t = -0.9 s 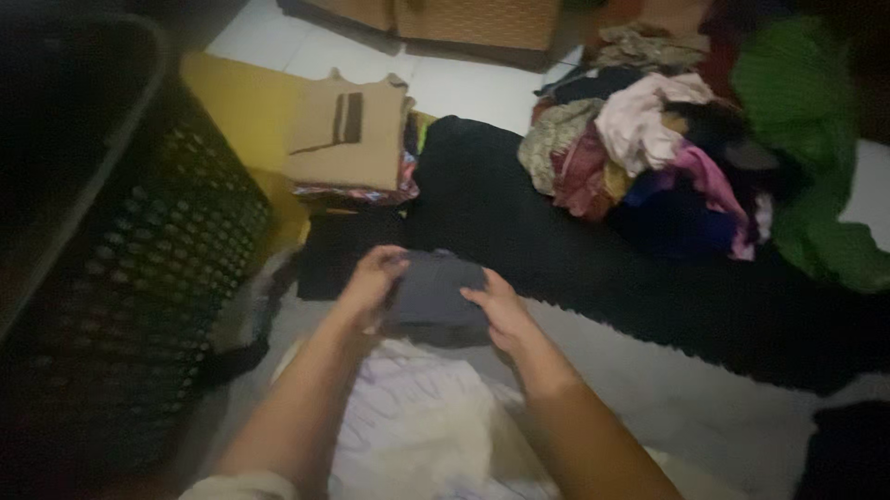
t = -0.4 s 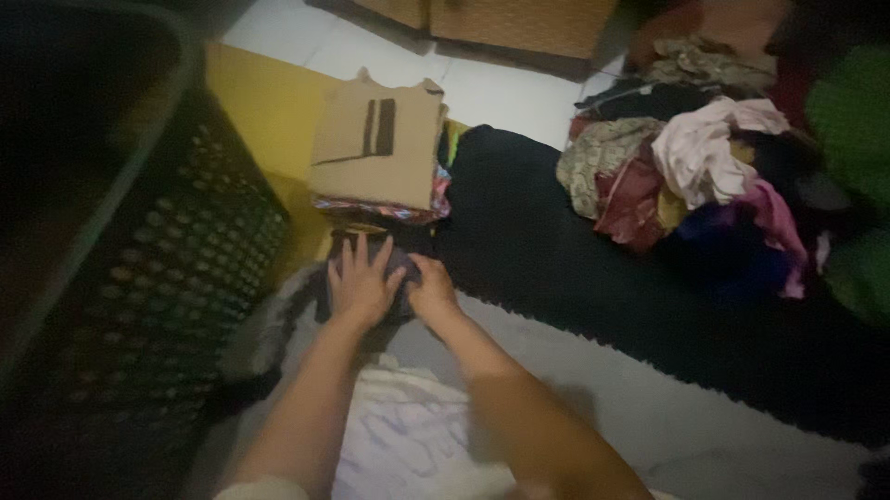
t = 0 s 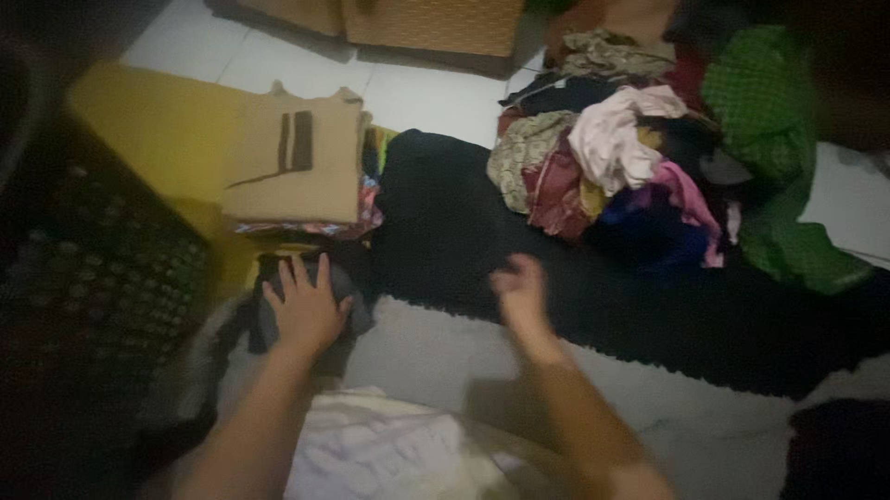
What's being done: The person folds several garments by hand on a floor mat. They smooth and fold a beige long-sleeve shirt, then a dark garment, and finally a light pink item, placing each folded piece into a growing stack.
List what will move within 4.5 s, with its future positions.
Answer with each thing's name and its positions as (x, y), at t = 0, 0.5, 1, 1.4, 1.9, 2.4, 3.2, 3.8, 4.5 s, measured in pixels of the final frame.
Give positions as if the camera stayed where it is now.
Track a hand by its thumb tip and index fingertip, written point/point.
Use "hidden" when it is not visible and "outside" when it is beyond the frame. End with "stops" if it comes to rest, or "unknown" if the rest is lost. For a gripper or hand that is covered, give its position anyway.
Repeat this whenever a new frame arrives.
folded dark gray garment: (311, 306) (324, 327) stops
light pink underwear: (619, 133) (617, 146) (556, 365) (571, 402) (622, 463) (665, 486) (669, 466) (643, 456) (654, 492)
left hand: (353, 303)/(323, 256) (528, 335)/(505, 299) (509, 339)/(484, 300) (519, 368)/(521, 343) (559, 371)/(554, 383) (584, 381)/(568, 386) (543, 380)/(538, 363) (508, 361)/(495, 354) (595, 422)/(603, 377)
right hand: (500, 284)/(516, 265) (614, 185)/(626, 179) (581, 438)/(578, 430) (618, 445)/(632, 406) (643, 431)/(631, 414) (688, 439)/(666, 442) (740, 431)/(725, 431) (735, 446)/(741, 426) (658, 468)/(640, 423)

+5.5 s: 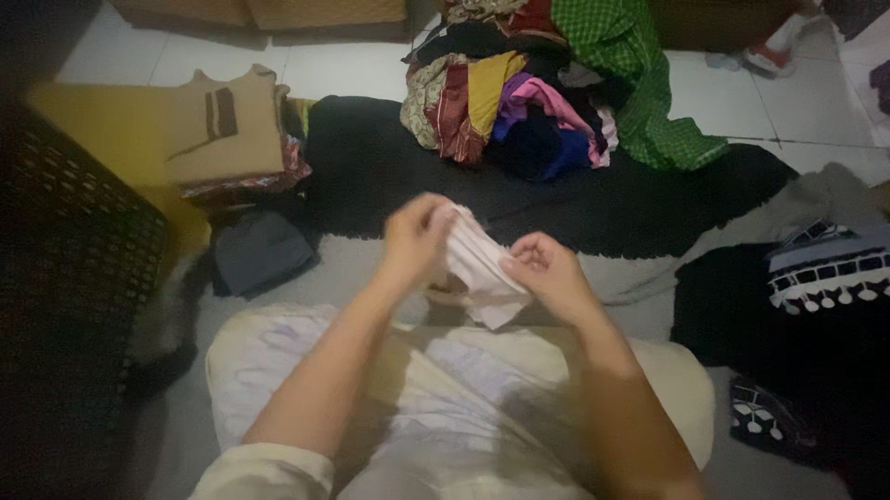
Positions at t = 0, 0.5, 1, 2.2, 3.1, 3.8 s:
light pink underwear: (480, 267) (483, 251) (488, 269) (491, 239) (468, 276) (465, 283)
left hand: (451, 209)/(452, 205) (358, 185)/(372, 161) (360, 228)/(369, 220) (365, 252)/(368, 241) (391, 238)/(390, 225) (486, 269)/(475, 253)
right hand: (505, 264)/(512, 257) (602, 251)/(608, 265) (594, 262)/(613, 268) (610, 289)/(615, 274) (552, 260)/(547, 242) (469, 324)/(481, 320)

